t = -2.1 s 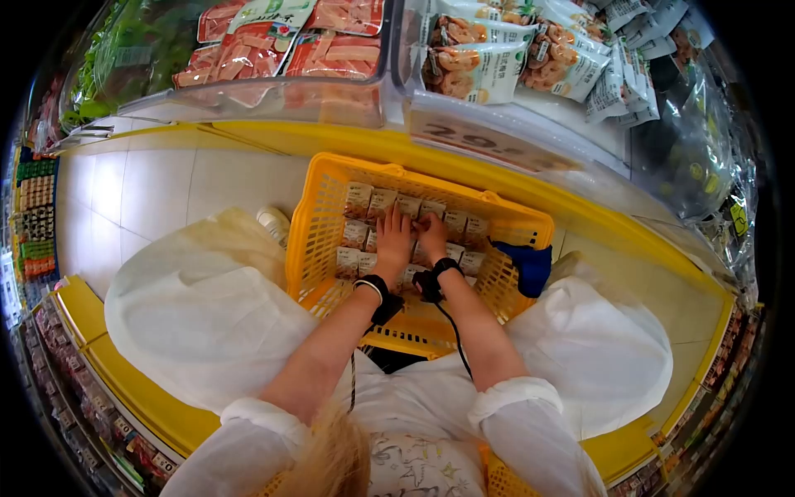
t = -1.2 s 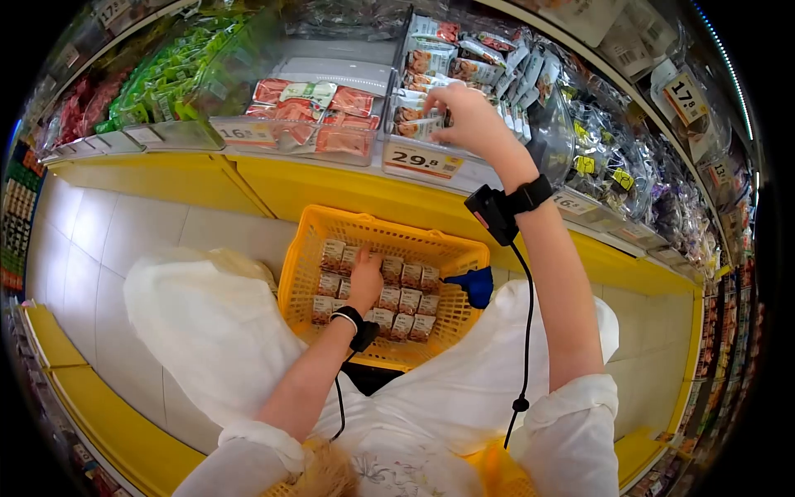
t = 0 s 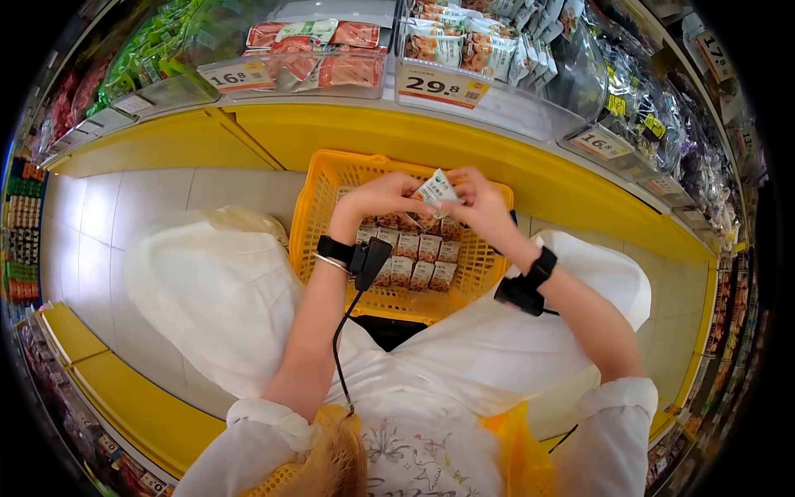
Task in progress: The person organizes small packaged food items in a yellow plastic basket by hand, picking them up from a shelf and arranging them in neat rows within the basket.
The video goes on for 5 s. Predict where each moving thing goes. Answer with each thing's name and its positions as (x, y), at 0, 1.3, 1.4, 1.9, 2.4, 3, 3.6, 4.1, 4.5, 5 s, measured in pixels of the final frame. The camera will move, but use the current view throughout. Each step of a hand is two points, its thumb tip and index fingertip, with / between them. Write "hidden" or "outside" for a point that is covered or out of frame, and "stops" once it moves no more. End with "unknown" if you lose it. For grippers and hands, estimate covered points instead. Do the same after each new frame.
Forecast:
white shrimp snack packet: (435, 194) (411, 210) stops
white shrimp snack packet: (432, 48) (432, 48) (432, 48) (432, 48) (445, 51) (445, 36) (461, 196) (411, 241) (434, 219) (428, 216)
left hand: (432, 211)/(435, 209) (403, 214)/(401, 216) (401, 217)/(399, 219) (416, 200)/(414, 200) (466, 35)/(474, 19) (453, 40)/(443, 16) (460, 202)/(447, 183) (417, 235)/(409, 247) (417, 227)/(416, 220) (412, 235)/(425, 220)
right hand: (442, 201)/(451, 181) (415, 222)/(424, 226) (414, 221)/(422, 223) (431, 217)/(431, 209) (520, 40)/(522, 35) (511, 36)/(508, 27) (473, 197)/(457, 195) (417, 233)/(418, 239) (439, 225)/(442, 221) (433, 222)/(443, 221)

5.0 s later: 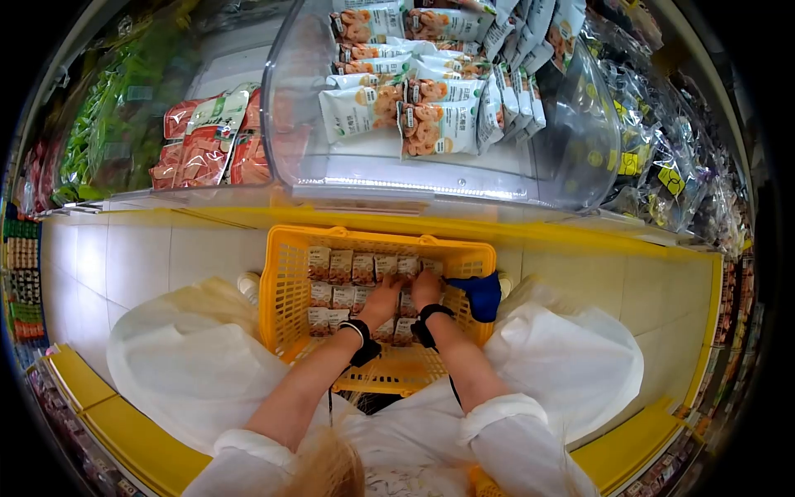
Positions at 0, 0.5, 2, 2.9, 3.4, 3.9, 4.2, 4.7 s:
white shrimp snack packet: (439, 127) (439, 127) (461, 355) (411, 279) (429, 272) stops
white shrimp snack packet: (361, 111) (361, 111) (361, 111) (361, 111) (361, 111) (361, 111) (361, 111) (384, 98)
left hand: (389, 297)/(402, 278) (409, 278)/(412, 267) (428, 376)/(427, 347) (411, 287)/(407, 297) (412, 287)/(412, 290) (414, 297)/(416, 276) (396, 283)/(391, 279) (372, 88)/(372, 59)
right hand: (413, 274)/(424, 270) (416, 279)/(424, 276) (427, 413)/(408, 366) (417, 285)/(417, 284) (433, 278)/(440, 277) (418, 269)/(415, 273) (397, 241)/(383, 244) (417, 207)/(417, 268)

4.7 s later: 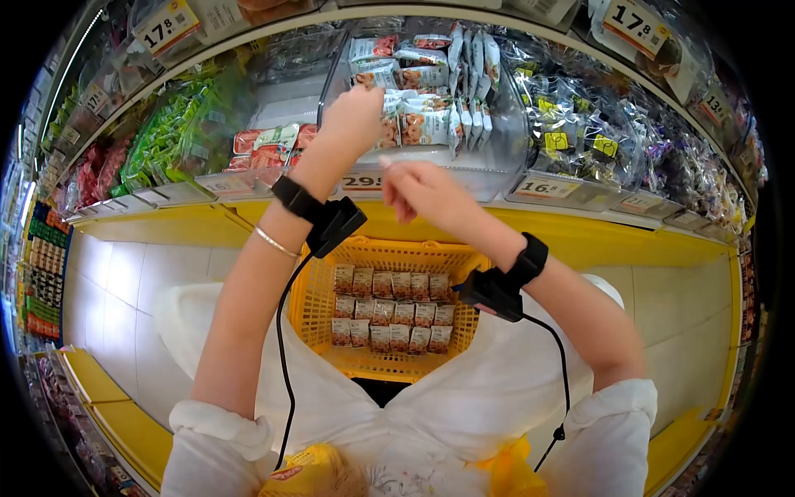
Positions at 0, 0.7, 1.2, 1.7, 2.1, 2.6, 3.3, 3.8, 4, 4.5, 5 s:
white shrimp snack packet: (384, 129) (361, 127) (350, 286) (353, 315) (343, 311) (336, 307) stops
white shrimp snack packet: (425, 128) (425, 128) (425, 128) (425, 128) (425, 128) (425, 128) (412, 125) (362, 241) (373, 290) (373, 277) (370, 315)
left hand: (374, 121)/(373, 104) (360, 173)/(344, 156) (348, 283)/(349, 285) (355, 324)/(347, 328) (344, 312)/(348, 320) (356, 247)/(349, 245) (340, 236)/(340, 235) (307, 219)/(335, 212) (339, 252)/(357, 255) (358, 277)/(360, 278) (372, 332)/(361, 333)
right hand: (385, 155)/(393, 197) (371, 245)/(375, 221) (350, 276)/(355, 287) (352, 311)/(360, 306) (343, 308)/(356, 316) (330, 284)/(338, 269) (401, 132)/(396, 109) (334, 231)/(351, 226) (353, 283)/(373, 274) (373, 275)/(384, 271) (369, 312)/(379, 304)

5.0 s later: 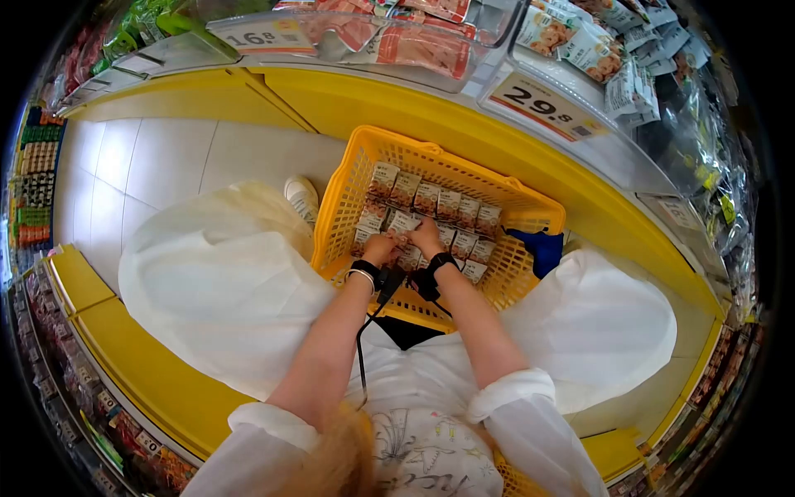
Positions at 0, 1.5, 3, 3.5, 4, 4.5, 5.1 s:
white shrimp snack packet: (591, 52) (595, 55) (473, 222) (452, 232) (423, 247) (423, 235) (419, 227)
left hand: (400, 249)/(387, 247) (462, 210)/(458, 191) (484, 236)/(481, 221) (448, 236)/(449, 232) (416, 247)/(412, 244) (414, 217)/(414, 217) (415, 232)/(415, 231)
right hand: (404, 228)/(417, 220) (646, 111)/(628, 79) (494, 210)/(498, 212) (468, 209)/(465, 220) (436, 240)/(453, 243) (425, 243)/(428, 242) (429, 243)/(437, 253)

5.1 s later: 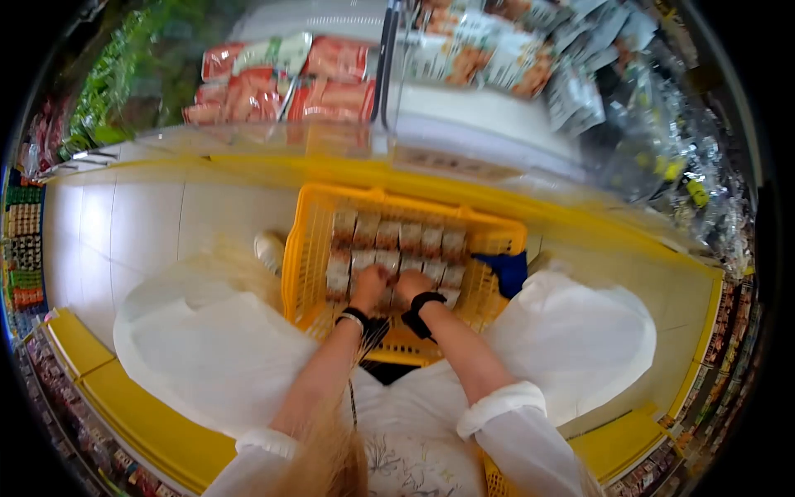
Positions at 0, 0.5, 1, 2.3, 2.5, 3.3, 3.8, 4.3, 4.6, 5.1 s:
white shrimp snack packet: (445, 60) (459, 69) (472, 79) (422, 273) (413, 269) hidden hidden hidden hidden hidden
white shrimp snack packet: (518, 65) (518, 65) (518, 65) (518, 65) (518, 65) (518, 65) (518, 65) (511, 61) (610, 105) (426, 268)
left hand: (383, 270)/(383, 268) (384, 260)/(386, 252) (379, 264)/(379, 247) (407, 272)/(406, 267) (407, 277)/(408, 270) (411, 278)/(411, 271) (413, 278)/(416, 261) (410, 274)/(415, 258) (427, 280)/(434, 255) (434, 276)/(428, 275)
right hand: (397, 278)/(407, 287) (380, 49)/(435, 116) (459, 79)/(465, 47) (425, 271)/(425, 265) (416, 269)/(424, 261) (359, 283)/(368, 273) (547, 49)/(548, 24) (525, 90)/(545, 67) (600, 209)/(590, 97) (432, 278)/(431, 278)

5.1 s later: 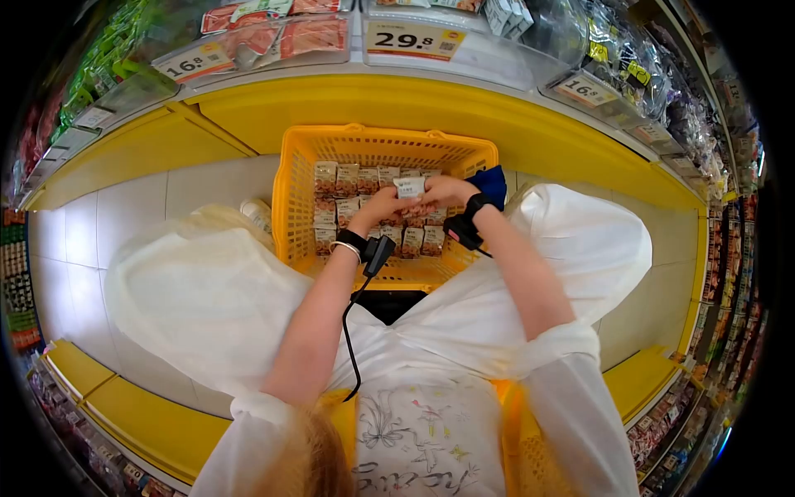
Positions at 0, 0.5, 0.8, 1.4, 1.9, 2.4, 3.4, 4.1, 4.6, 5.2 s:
white shrimp snack packet: (409, 194) (418, 210) stops
red and white snack packet: hidden hidden hidden hidden hidden hidden hidden outside outside (543, 20)
left hand: (417, 197)/(411, 200) (410, 210)/(401, 213) (410, 220)/(410, 217) (433, 145)/(435, 149) (393, 78)/(411, 75) (376, 74)/(392, 71) (398, 89)/(416, 82) (437, 29)/outside (424, 20)/(445, 3) (472, 23)/(483, 4)
right hand: (415, 200)/(415, 202) (416, 209)/(428, 212) (426, 209)/(432, 214) (401, 132)/(426, 135) outside outside outside outside (489, 11)/outside (547, 30)/(577, 9)

